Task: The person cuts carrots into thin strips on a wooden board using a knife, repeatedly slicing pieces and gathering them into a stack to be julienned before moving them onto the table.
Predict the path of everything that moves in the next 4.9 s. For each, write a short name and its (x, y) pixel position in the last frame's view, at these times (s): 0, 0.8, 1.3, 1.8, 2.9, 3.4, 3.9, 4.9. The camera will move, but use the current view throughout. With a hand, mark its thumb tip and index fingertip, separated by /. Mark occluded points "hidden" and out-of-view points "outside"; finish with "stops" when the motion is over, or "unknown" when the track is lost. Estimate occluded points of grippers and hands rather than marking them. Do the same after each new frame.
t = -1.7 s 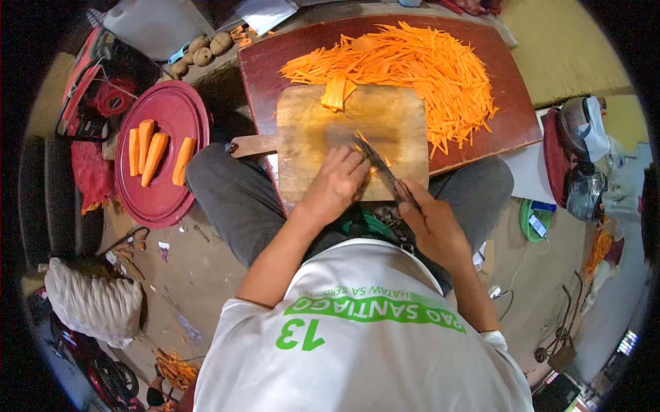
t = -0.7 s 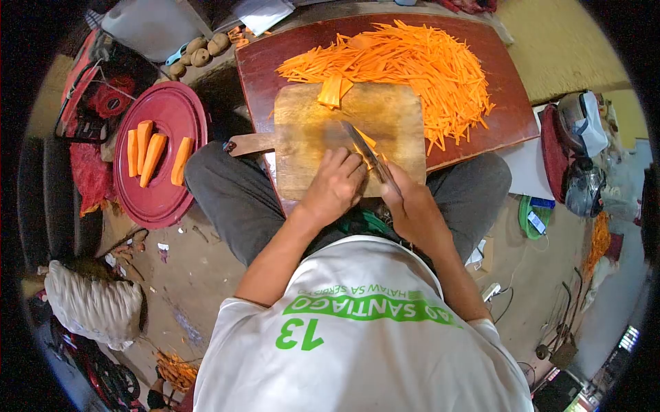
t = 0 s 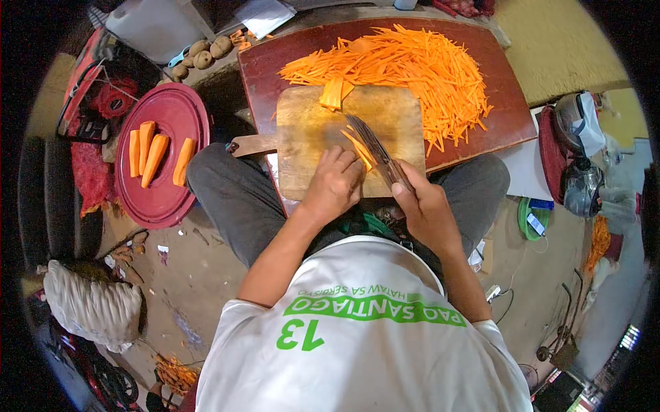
kitchen knife with wooden handle: (378, 154) (380, 171) (378, 168) (372, 172) (415, 123) (440, 117) (414, 145) (402, 155)
carrot slice cut into thin strips: (362, 154) (360, 154) (359, 152) (365, 145) (424, 117) hidden hidden hidden
flat carrot slice: (332, 94) (332, 94) (332, 94) (332, 94) (332, 94) (332, 94) (332, 86) (342, 130)
left hand: (358, 180)/(361, 169) (359, 181)/(365, 165) (359, 173)/(358, 164) (345, 152)/(341, 152) (385, 145)/(378, 144) (428, 81)/(424, 73) (345, 97)/(336, 76) (349, 136)/(349, 118)
right hand: (396, 185)/(392, 165) (397, 206)/(396, 184) (390, 199)/(393, 175) (387, 196)/(387, 174) (430, 163)/(435, 134) (451, 151)/(448, 124) (427, 180)/(428, 157) (412, 185)/(411, 166)

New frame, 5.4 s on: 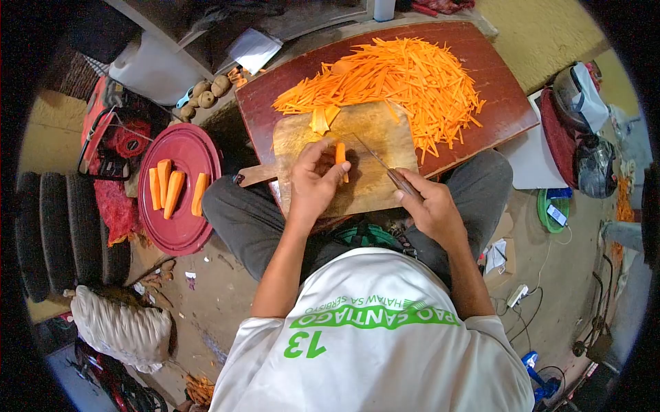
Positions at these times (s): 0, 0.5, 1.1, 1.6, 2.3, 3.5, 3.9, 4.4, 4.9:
kitchen knife with wooden handle: (387, 167) (380, 173) (375, 185) (360, 173) (370, 180) (355, 170) (354, 170) (356, 174) (363, 182)
flat carrot slice: (341, 160) (354, 173) (354, 173) (351, 173) stops
left hand: (344, 158)/(337, 139) (354, 192)/(351, 174) (356, 198)/(362, 177) (351, 205)/(364, 178) (352, 194)/(360, 177) (348, 197)/(353, 180) stops
right hand: (399, 193)/(397, 174) (392, 196)/(390, 174) (389, 215)/(389, 187) (379, 200)/(375, 172) (387, 207)/(383, 181) (368, 192)/(364, 172) (368, 196)/(366, 177) (372, 195)/(368, 180) (378, 208)/(375, 190)

